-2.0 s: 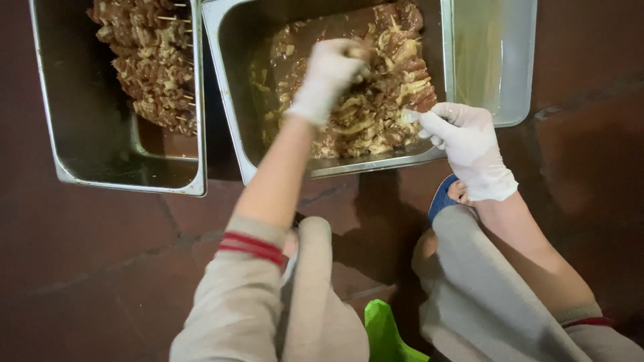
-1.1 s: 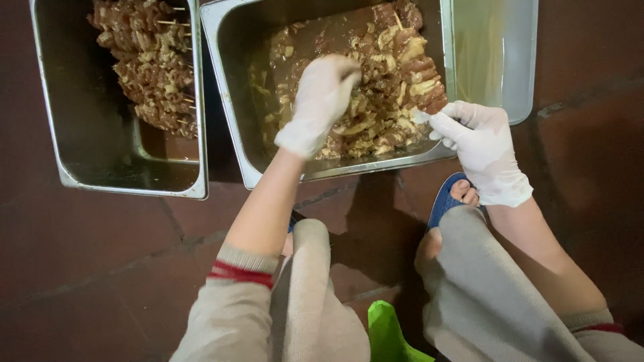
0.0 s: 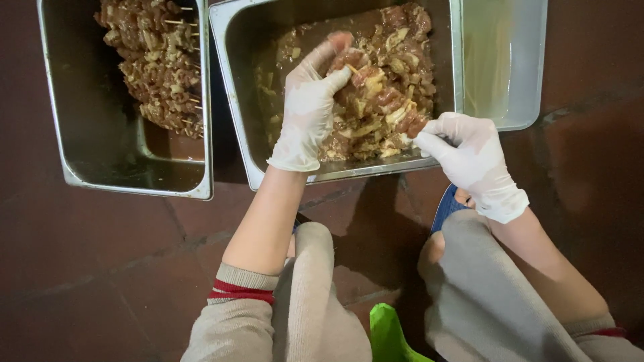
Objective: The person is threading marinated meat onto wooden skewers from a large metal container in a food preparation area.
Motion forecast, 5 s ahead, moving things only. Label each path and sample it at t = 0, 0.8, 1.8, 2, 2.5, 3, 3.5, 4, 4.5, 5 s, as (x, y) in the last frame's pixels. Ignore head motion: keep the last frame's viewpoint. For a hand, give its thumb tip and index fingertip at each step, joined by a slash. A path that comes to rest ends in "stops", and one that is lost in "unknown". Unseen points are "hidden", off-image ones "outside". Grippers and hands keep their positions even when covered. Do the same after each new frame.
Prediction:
wooden meat skewer: (386, 99) (385, 97) (371, 99) (376, 100) (415, 87) (430, 74) (430, 74) (432, 77) (439, 73) (431, 79)
marinated meat chunk: (346, 58) (344, 54) (324, 54) (325, 48) (312, 33) hidden hidden hidden hidden hidden
left hand: (353, 67)/(347, 40) (347, 58)/(346, 34) (328, 58)/(335, 49) (330, 53)/(338, 44) (325, 47)/(329, 40) (396, 132)/(400, 138) (366, 87)/(362, 61) (364, 117)/(361, 84) (404, 63)/(406, 65) (351, 88)/(351, 83)
right hand: (422, 138)/(423, 154) (422, 137)/(421, 150) (410, 143)/(417, 159) (417, 137)/(421, 153) (435, 129)/(436, 142) (448, 121)/(447, 131) (449, 120)/(448, 131) (450, 122)/(449, 131) (455, 120)/(454, 129) (449, 124)/(447, 137)

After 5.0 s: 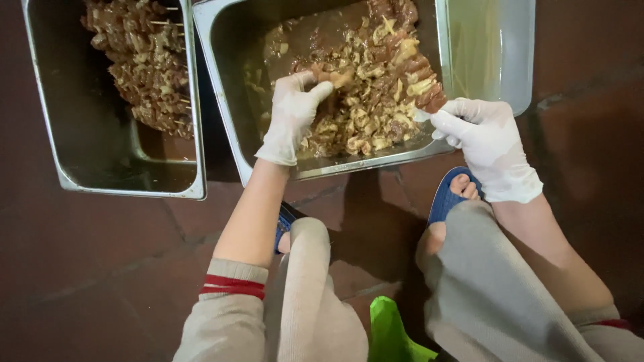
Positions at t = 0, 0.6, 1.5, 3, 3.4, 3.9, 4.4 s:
wooden meat skewer: (416, 70) (371, 102) (375, 100) (367, 100) stops
marinated meat strip: (330, 76) (316, 64) (334, 56) (322, 55) (324, 56) (324, 52) (326, 62)
left hand: (337, 83)/(337, 78) (321, 60)/(324, 70) (333, 71)/(337, 49) (333, 61)/(326, 48) (319, 57)/(321, 45) (318, 61)/(321, 42) (325, 67)/(327, 55)
right hand: (435, 116)/(434, 128) (410, 143)/(413, 159) (410, 138)/(412, 149) (396, 139)/(402, 154) (394, 131)/(405, 150) (399, 132)/(404, 147) (409, 133)/(424, 157)

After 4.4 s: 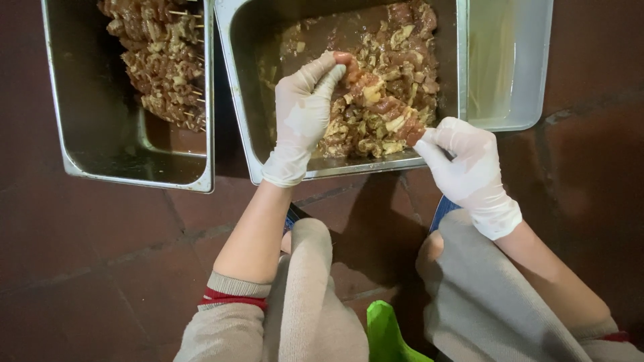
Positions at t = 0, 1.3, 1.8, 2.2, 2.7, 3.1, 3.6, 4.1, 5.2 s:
wooden meat skewer: (382, 103) (364, 104) (355, 107) (346, 108) (325, 100) (228, 31) outside stops
wooden meat skewer: hidden hidden hidden hidden hidden hidden hidden (517, 38) (390, 73)
reddish meat piece: hidden hidden hidden hidden hidden hidden hidden (381, 75) (398, 68)
left hand: (345, 69)/(348, 57) (369, 85)/(368, 79) (324, 59)/(357, 59) (340, 66)/(334, 59) (292, 64)/(332, 61) (197, 49)/(244, 23) (341, 72)/(344, 74) (376, 70)/(371, 45) (394, 81)/(402, 56)
right hand: (424, 139)/(438, 164) (375, 140)/(377, 136) (371, 139)/(375, 133) (368, 142)/(370, 152) (395, 147)/(391, 139) (571, 102)/(573, 93) (475, 91)/(483, 87) (513, 77)/(517, 69) (408, 97)/(400, 85)

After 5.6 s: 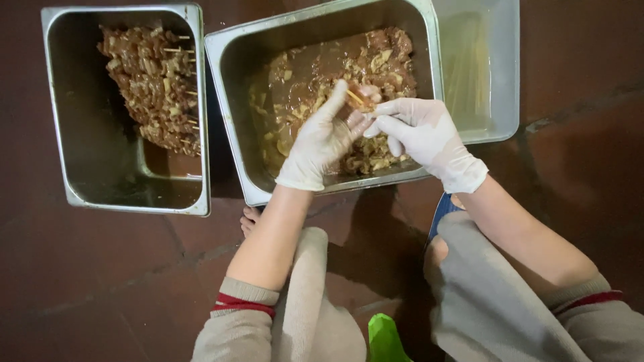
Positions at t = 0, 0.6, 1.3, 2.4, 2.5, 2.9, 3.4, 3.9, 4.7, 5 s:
wooden meat skewer: (357, 101) (361, 100) (361, 103) (359, 104) (357, 104) (354, 106) (346, 107) (351, 119) (401, 89) (371, 115)
reddish meat piece: (360, 99) (358, 94) (363, 101) (359, 98) (357, 98) (353, 100) (332, 92) (336, 106) hidden hidden
pale fatty meat piece: hidden hidden hidden hidden hidden hidden hidden hidden (365, 101) (339, 89)
left hand: (342, 81)/(360, 87) (367, 92)/(362, 88) (356, 97)/(352, 87) (351, 96)/(345, 80) (348, 94)/(342, 79) (352, 99)/(352, 86) (315, 80)/(333, 76) (340, 88)/(342, 89) (367, 119)/(373, 112) (336, 97)/(335, 77)
right hand: (381, 123)/(373, 114) (383, 120)/(372, 105) (387, 126)/(380, 109) (385, 130)/(375, 117) (381, 133)/(370, 121) (382, 134)/(372, 120) (374, 132)/(363, 132) (371, 137)/(369, 134) (413, 128)/(414, 134) (400, 145)/(404, 155)

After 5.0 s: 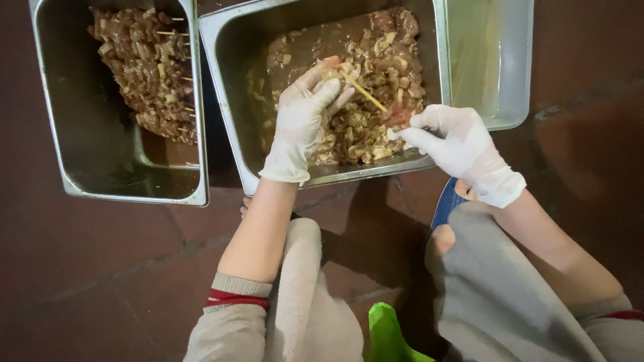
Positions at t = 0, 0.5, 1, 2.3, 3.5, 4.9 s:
wooden meat skewer: (374, 101) (367, 101) (361, 99) (346, 110) (371, 79) (353, 97)
pale fatty meat piece: (340, 72) (335, 69) (327, 63) (331, 79) hidden hidden
left hand: (338, 82)/(336, 60) (339, 79)/(341, 61) (329, 77)/(332, 57) (320, 71)/(334, 74) (290, 108)/(292, 109) (332, 89)/(303, 45)
right hand: (404, 132)/(408, 143) (395, 132)/(406, 146) (392, 129)/(406, 147) (367, 140)/(380, 155) (392, 126)/(395, 130) (385, 135)/(396, 154)

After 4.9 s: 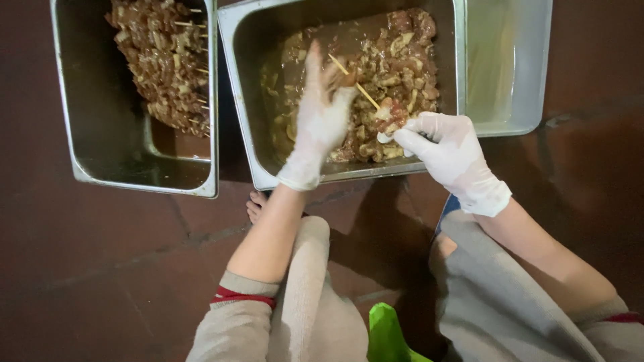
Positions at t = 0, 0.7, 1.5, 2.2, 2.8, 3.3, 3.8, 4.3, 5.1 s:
wooden meat skewer: (368, 98) (371, 101) (368, 104) (376, 106) (378, 101) (376, 102) (376, 105) (367, 97) (365, 81)
brown meat piece with fat: (344, 76) (327, 63) (329, 71) (343, 81) (342, 72) (343, 78) (350, 77) (365, 92) (371, 85)
left hand: (347, 89)/(320, 44) (328, 71)/(327, 58) (322, 69)/(310, 61) (326, 73)/(330, 64) (320, 70)/(324, 43) (330, 71)/(331, 53) (338, 79)/(338, 64) (348, 73)/(365, 84) (376, 99)/(374, 71)
right hand: (399, 136)/(409, 156) (405, 135)/(412, 151) (404, 137)/(410, 150) (417, 131)/(434, 147) (419, 131)/(425, 142) (419, 130)/(437, 152) (410, 136)/(425, 154) (392, 141)/(400, 155) (392, 124)/(394, 137)

